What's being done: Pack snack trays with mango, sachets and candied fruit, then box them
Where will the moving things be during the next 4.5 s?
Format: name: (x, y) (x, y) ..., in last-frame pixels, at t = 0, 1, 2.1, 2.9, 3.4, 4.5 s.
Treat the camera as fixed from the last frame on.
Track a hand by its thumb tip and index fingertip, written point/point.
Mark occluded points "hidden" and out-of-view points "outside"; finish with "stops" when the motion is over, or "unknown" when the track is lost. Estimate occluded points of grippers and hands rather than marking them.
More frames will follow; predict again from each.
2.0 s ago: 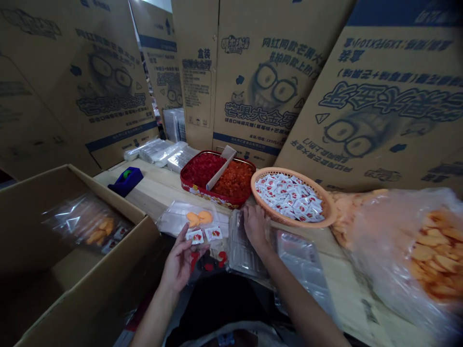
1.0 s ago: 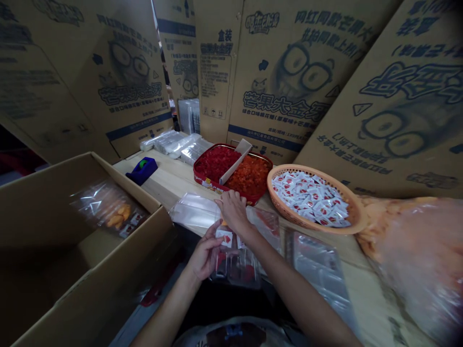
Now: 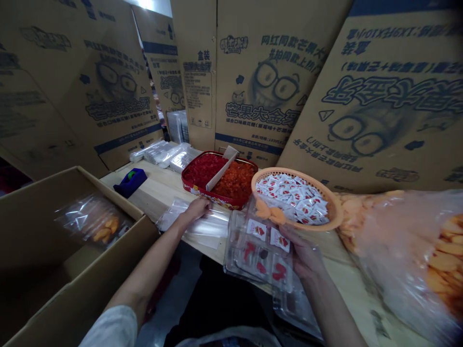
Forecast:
clear compartment snack tray: (266, 244) (270, 241) (283, 191) (272, 192) (265, 202) (246, 239)
clear plastic tray lid: (266, 243) (269, 240) (284, 190) (273, 191) (266, 201) (245, 237)
clear plastic bag: (198, 221) (199, 218) (246, 245) (231, 268) (217, 280) (224, 316)
left hand: (213, 208)/(213, 205) (213, 201)/(214, 203) (235, 248)/(226, 235) (230, 247)/(223, 239) (219, 239)/(212, 233) (224, 241)/(226, 238)
right hand: (277, 229)/(275, 222) (283, 228)/(282, 222) (307, 193)/(307, 186) (291, 198)/(293, 195) (283, 204)/(285, 200) (266, 215)/(267, 197)

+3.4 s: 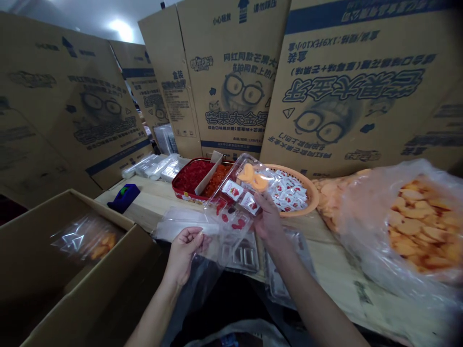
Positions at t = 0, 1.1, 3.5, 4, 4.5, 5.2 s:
clear compartment snack tray: (241, 196) (227, 230) hidden hidden hidden hidden
clear plastic tray lid: (241, 195) (227, 229) hidden hidden hidden hidden
clear plastic bag: (203, 270) (210, 298) hidden hidden hidden hidden
left hand: (204, 234)/(200, 231) (208, 235)/(211, 233) unknown
right hand: (255, 194)/(257, 191) (240, 206)/(242, 191) unknown

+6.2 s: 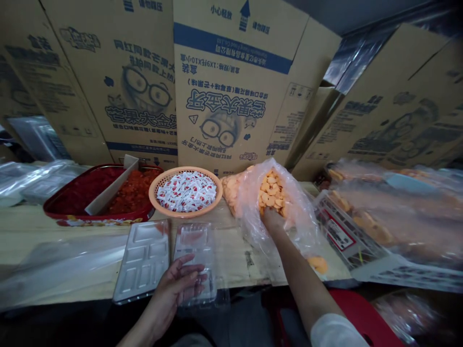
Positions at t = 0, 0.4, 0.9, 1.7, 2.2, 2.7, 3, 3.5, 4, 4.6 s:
clear compartment snack tray: (194, 262) (193, 263) (186, 260) (179, 271) (168, 279) (132, 280) (105, 274) (57, 252) (38, 230) (38, 230)
orange mango slices: hidden (275, 201) (188, 230) (176, 238) (168, 247) (140, 249) (109, 244) (47, 237) (21, 221) (23, 216)
left hand: (198, 272)/(194, 258) (198, 270)/(195, 257) (185, 278)/(180, 258) (165, 293)/(166, 267) (159, 294)/(162, 267) (129, 293)/(134, 266) (86, 290)/(92, 263) (31, 273)/(21, 259) (28, 243)/(5, 239) (29, 236)/(8, 231)
right hand: (263, 213)/(266, 212) (276, 202)/(274, 206) (191, 233)/(194, 233) (185, 233)/(188, 236) (172, 239)/(163, 242) (147, 248)/(139, 251) (129, 212)/(122, 213) (93, 198)/(93, 195) (99, 196)/(98, 196) (61, 219)/(60, 220)

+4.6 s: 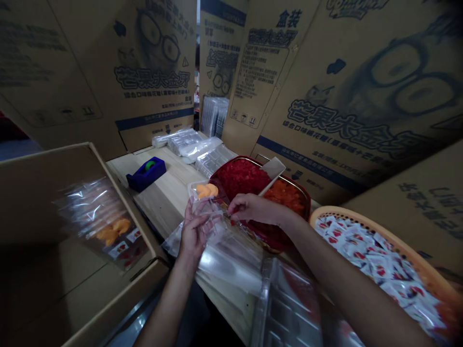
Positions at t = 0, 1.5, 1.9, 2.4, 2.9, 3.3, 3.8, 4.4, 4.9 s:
clear compartment snack tray: (211, 211) (212, 203) (211, 203) (209, 204) (202, 200) (205, 202) stops
orange mango slices: (207, 191) (205, 186) (203, 184) (204, 185) (194, 183) (195, 184) stops
red candied fruit piece: (231, 216) (227, 212) (226, 210) (223, 209) (219, 208) (220, 209) (221, 210) stops
red candied fruit piece: hidden hidden (241, 188) (208, 219) (201, 217) (201, 219) stops
left hand: (208, 216)/(194, 197) (207, 208)/(193, 192) (205, 206)/(192, 190) (197, 199)/(192, 191) (188, 200)/(182, 192) (190, 201)/(183, 192) stops
right hand: (234, 217)/(231, 216) (245, 187)/(248, 185) (239, 189)/(238, 190) (212, 208)/(208, 211) (242, 201)/(237, 199) (237, 191)/(231, 193) unknown

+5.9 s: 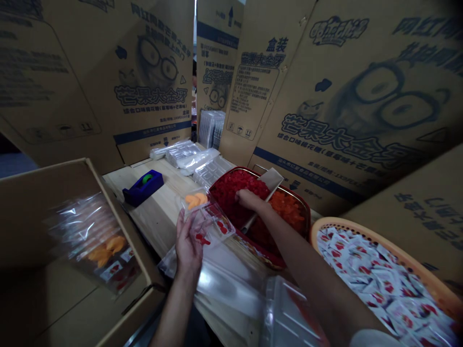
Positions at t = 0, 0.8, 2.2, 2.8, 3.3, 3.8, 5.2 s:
clear compartment snack tray: (206, 220) (203, 220) outside (360, 345) (359, 346) (347, 339) (242, 295)
orange mango slices: (196, 200) (193, 200) (353, 297) (351, 288) (356, 294) (351, 292) (246, 257)
red candied fruit piece: (222, 227) (222, 230) outside outside outside outside (256, 340)
red candied fruit piece: (203, 239) (200, 243) outside outside outside outside (216, 332)
dark and red candied fruit pieces: hidden (235, 201) outside outside outside outside (237, 334)
pair of white and red sachets: hidden hidden (399, 300) (369, 334) (364, 335) (347, 323) (241, 287)
left hand: (191, 219)/(183, 209) (186, 221)/(178, 210) (333, 325)/(314, 280) (330, 306)/(330, 286) (333, 309)/(320, 278) (324, 306)/(317, 279) (220, 284)/(221, 255)
right hand: (241, 201)/(236, 202) (235, 205)/(234, 202) (406, 308)/(402, 309) (382, 322)/(377, 317) (409, 338)/(407, 329) outside (291, 291)/(288, 279)

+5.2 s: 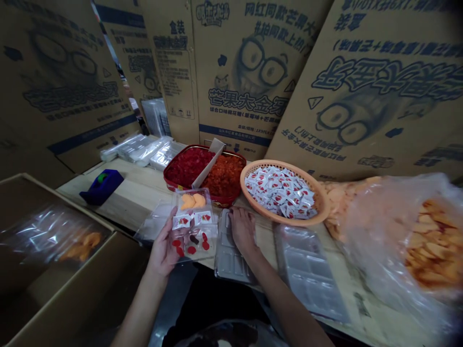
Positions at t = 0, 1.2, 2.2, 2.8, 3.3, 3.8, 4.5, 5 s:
clear compartment snack tray: (194, 224) (216, 245) (258, 243) (267, 241) (302, 199) (298, 188) (297, 189) (280, 191)
orange mango slices: (192, 201) hidden (259, 210) (271, 208) (327, 178) (324, 178) (322, 178) (302, 179)
red candied fruit piece: (205, 242) (229, 265) (269, 271) (276, 267) (299, 224) (280, 209) (275, 210) (268, 221)
red candied fruit piece: (178, 248) (202, 269) (238, 263) (246, 254) (276, 196) (264, 183) (261, 188) (250, 197)
dark and red candied fruit pieces: (193, 244) (215, 268) (253, 267) (261, 261) (288, 211) (271, 196) (268, 198) (258, 209)
pair of white and red sachets: (192, 220) (211, 238) (258, 237) (267, 233) (308, 193) (299, 186) (295, 188) (281, 193)
clear plastic tray lid: (236, 247) (218, 242) (258, 242) (266, 241) (303, 198) (300, 187) (299, 188) (281, 190)
clear plastic bag: (153, 227) (153, 227) (153, 227) (192, 222) (281, 228) hidden hidden hidden
left hand: (175, 221)/(176, 207) (193, 233)/(197, 217) (201, 214)/(198, 211) (198, 203)/(199, 206) (230, 221)/(219, 223) (241, 239)/(231, 234) (242, 244)/(231, 241) (232, 230)/(223, 233)
right hand: (232, 214)/(231, 209) (198, 199)/(199, 202) (267, 226)/(264, 217) (280, 226)/(278, 217) (325, 192)/(322, 189) (318, 188)/(314, 184) (313, 190)/(314, 188) (299, 196)/(302, 190)

